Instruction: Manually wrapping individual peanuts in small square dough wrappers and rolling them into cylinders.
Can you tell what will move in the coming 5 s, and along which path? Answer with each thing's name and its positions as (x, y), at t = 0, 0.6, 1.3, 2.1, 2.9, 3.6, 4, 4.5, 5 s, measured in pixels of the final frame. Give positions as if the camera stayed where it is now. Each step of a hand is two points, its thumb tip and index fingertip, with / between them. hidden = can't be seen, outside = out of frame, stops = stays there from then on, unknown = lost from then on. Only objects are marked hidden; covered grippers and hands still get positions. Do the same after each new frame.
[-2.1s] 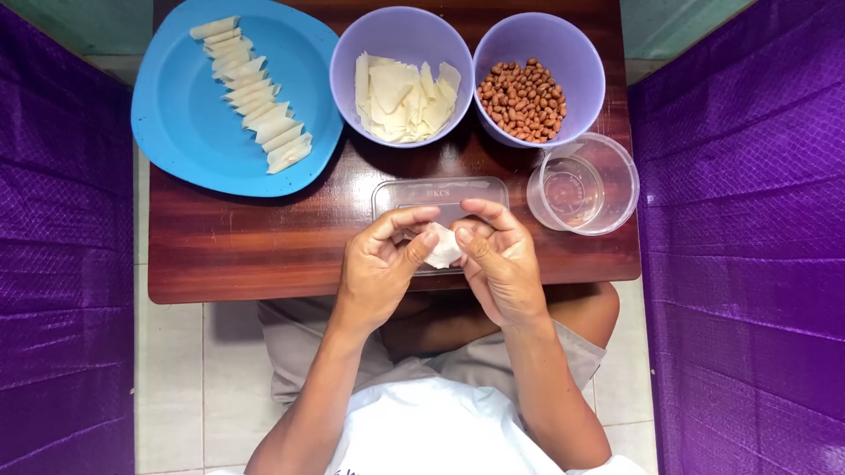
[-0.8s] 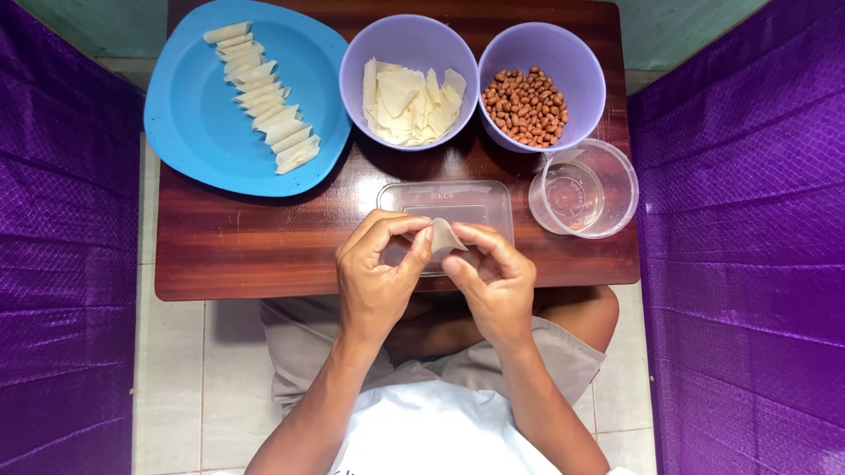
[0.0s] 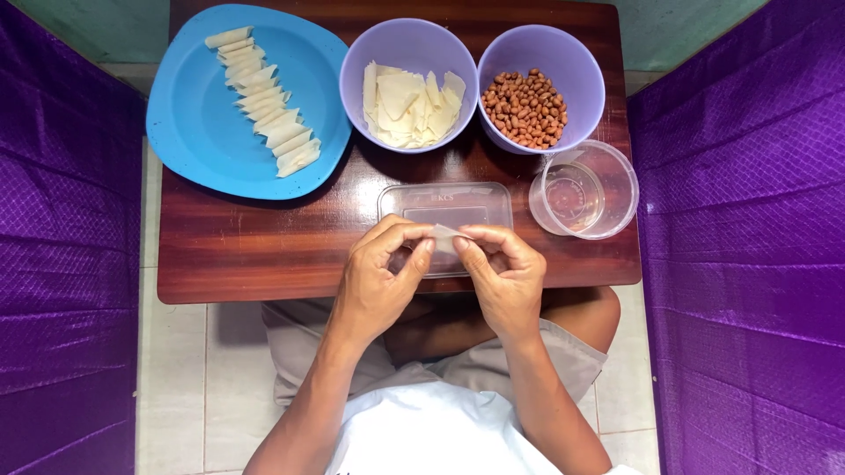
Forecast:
small square dough wrapper: (445, 239) (437, 244) (446, 226) (457, 215) (462, 192) (462, 192) (462, 192) (459, 205) (460, 204)
left hand: (432, 244)/(440, 231) (417, 235)/(431, 220) (415, 220)/(426, 201) (438, 217)/(443, 210) (487, 100)/(504, 91) (476, 89)/(505, 51) (489, 160)/(502, 129) (446, 229)/(451, 217) (452, 226)/(452, 224)
right hand: (455, 242)/(460, 231) (461, 247)/(460, 235) (473, 228)/(462, 229) (477, 217)/(473, 209) (572, 67)/(559, 58) (514, 90)/(514, 94) (520, 186)/(504, 168) (459, 221)/(452, 218) (462, 221)/(458, 217)

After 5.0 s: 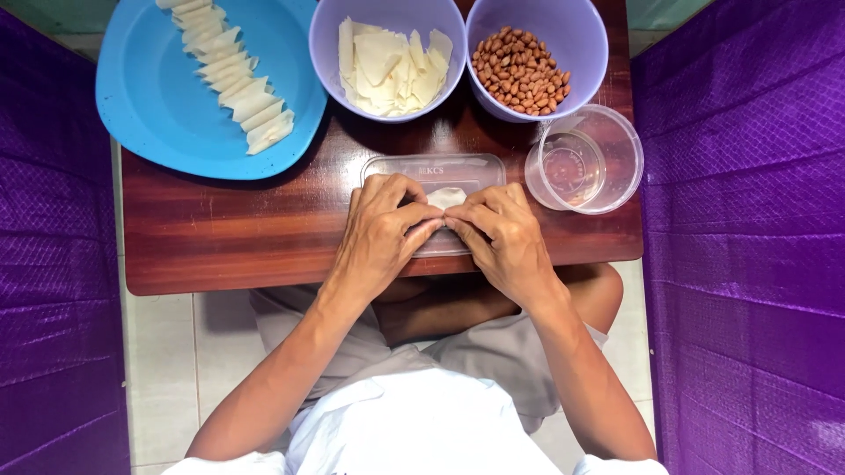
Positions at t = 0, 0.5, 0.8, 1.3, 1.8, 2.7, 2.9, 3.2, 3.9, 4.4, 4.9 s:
left hand: (440, 223)/(439, 220) (439, 222)/(440, 221) (439, 222)/(442, 217) (440, 220)/(440, 213) (441, 218)/(438, 217) (439, 213)/(441, 208) (439, 213)/(438, 211) (439, 212)/(437, 208) (440, 212)/(439, 205) (438, 208)/(435, 203) (437, 204)/(434, 200)
right hand: (449, 218)/(445, 214) (447, 223)/(447, 213) (451, 213)/(446, 209) (450, 215)/(448, 212) (449, 215)/(445, 210) (449, 209)/(448, 207) (446, 208)/(447, 209) (446, 212)/(447, 208) (448, 207)/(446, 206) (446, 204)/(444, 205) (447, 200)/(446, 203)

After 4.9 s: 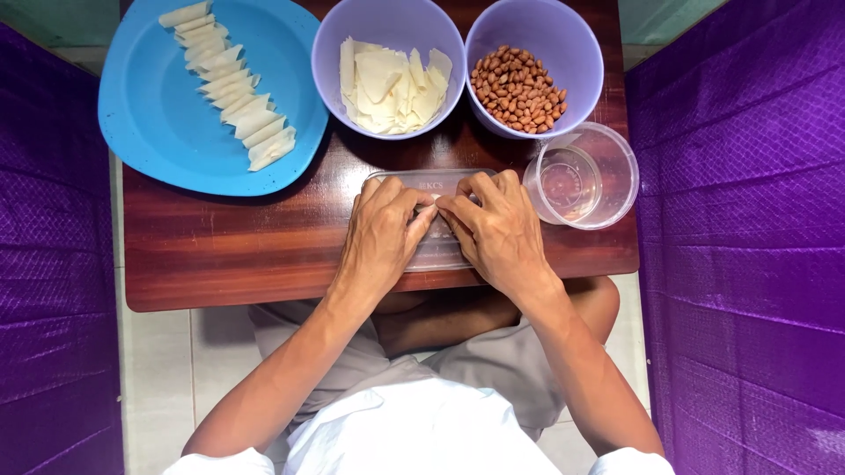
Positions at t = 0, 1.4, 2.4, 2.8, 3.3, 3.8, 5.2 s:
small square dough wrapper: (436, 202) (432, 238) (419, 242) (418, 247) (423, 240) (427, 249) (407, 252)
left hand: (434, 210)/(431, 206) (429, 251)/(434, 233) (433, 254)/(420, 246) (433, 266)/(422, 253) (426, 253)/(426, 237) (430, 258)/(435, 246) (427, 267)/(414, 250)
right hand: (444, 206)/(443, 208) (445, 231)/(432, 229) (433, 261)/(423, 252) (429, 261)/(424, 252) (434, 249)/(435, 236) (436, 253)/(434, 250) (420, 270)/(411, 259)

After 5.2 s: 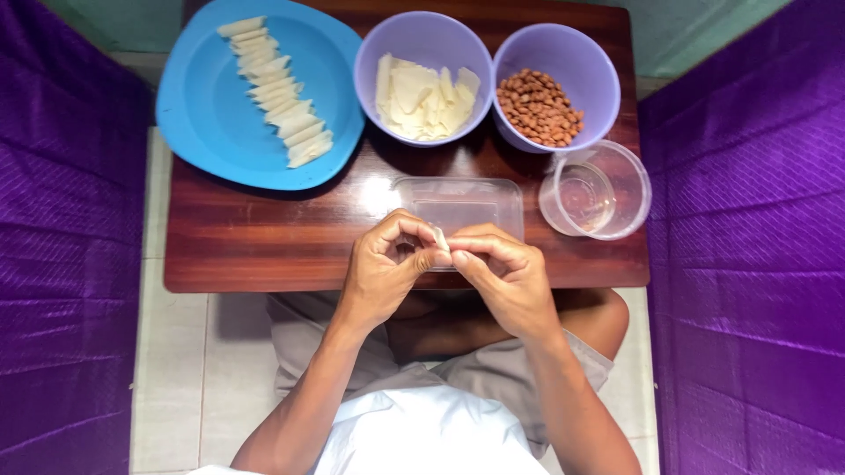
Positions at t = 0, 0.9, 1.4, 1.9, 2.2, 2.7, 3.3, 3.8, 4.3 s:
small square dough wrapper: (441, 241) (231, 113) (239, 108) (207, 42) (192, 59) (205, 50) (208, 46) (210, 44) (207, 38)
left hand: (458, 256)/(446, 241) (174, 101)/(176, 95) (200, 93)/(210, 86) (163, 50)/(174, 38) (122, 46)/(125, 26) (158, 66)/(159, 54) (197, 61)/(193, 45) (196, 58)/(194, 42) (190, 55)/(186, 36)
right hand: (452, 258)/(443, 248) (262, 120)/(245, 109) (270, 94)/(263, 94) (228, 27)/(230, 33) (214, 53)/(213, 54) (215, 47)/(213, 43) (226, 31)/(228, 29) (233, 36)/(231, 33) (226, 14)/(219, 15)

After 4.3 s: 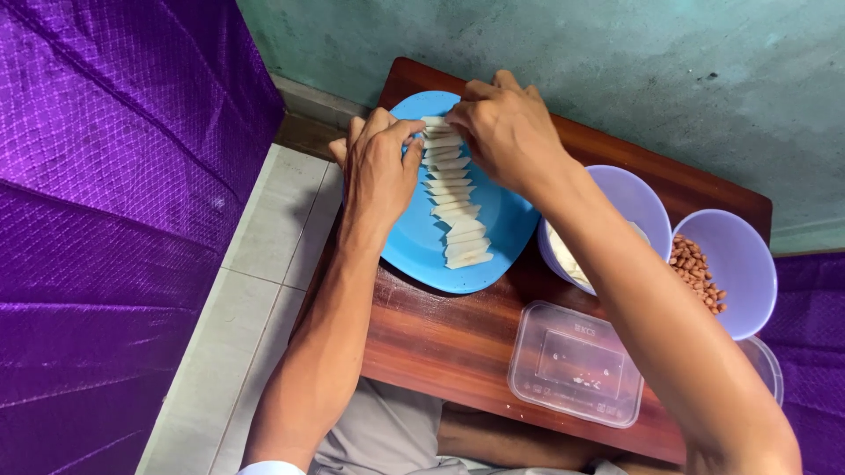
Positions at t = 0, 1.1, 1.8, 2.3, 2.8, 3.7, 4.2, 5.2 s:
small square dough wrapper: hidden (650, 361) (642, 411) (626, 428) (610, 413) (589, 382) (621, 392) (621, 392)
left hand: (418, 142)/(422, 126) (651, 370)/(635, 324) (628, 385)/(633, 381) (620, 411)/(617, 396) (601, 379)/(589, 399) (568, 378)/(573, 364) (618, 368)/(625, 360) (678, 282)/(707, 284)
right hand: (467, 122)/(459, 119) (655, 363)/(646, 339) (645, 404)/(641, 390) (627, 414)/(643, 388) (615, 406)/(625, 379) (586, 387)/(586, 379) (666, 390)/(666, 378) (774, 312)/(752, 298)

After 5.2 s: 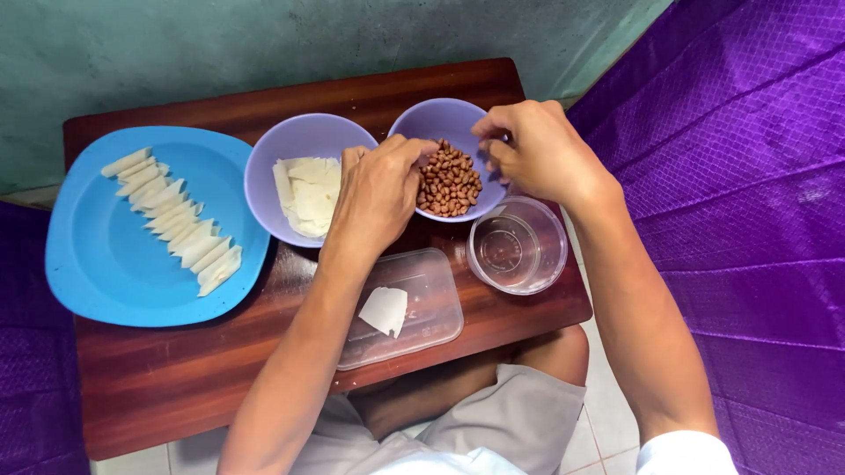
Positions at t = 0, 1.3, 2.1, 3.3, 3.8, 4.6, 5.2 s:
left hand: (408, 171)/(434, 156) (383, 334)/(387, 326) (382, 324)/(383, 323) (385, 323)/(385, 323) (379, 328)/(378, 319) (377, 325)/(377, 312) (380, 322)/(380, 320)
right hand: (495, 145)/(478, 143) (401, 325)/(394, 329) (397, 318)/(390, 318) (391, 318)/(388, 313) (390, 314)/(386, 315) (384, 320)/(382, 319) (383, 320)/(381, 317)

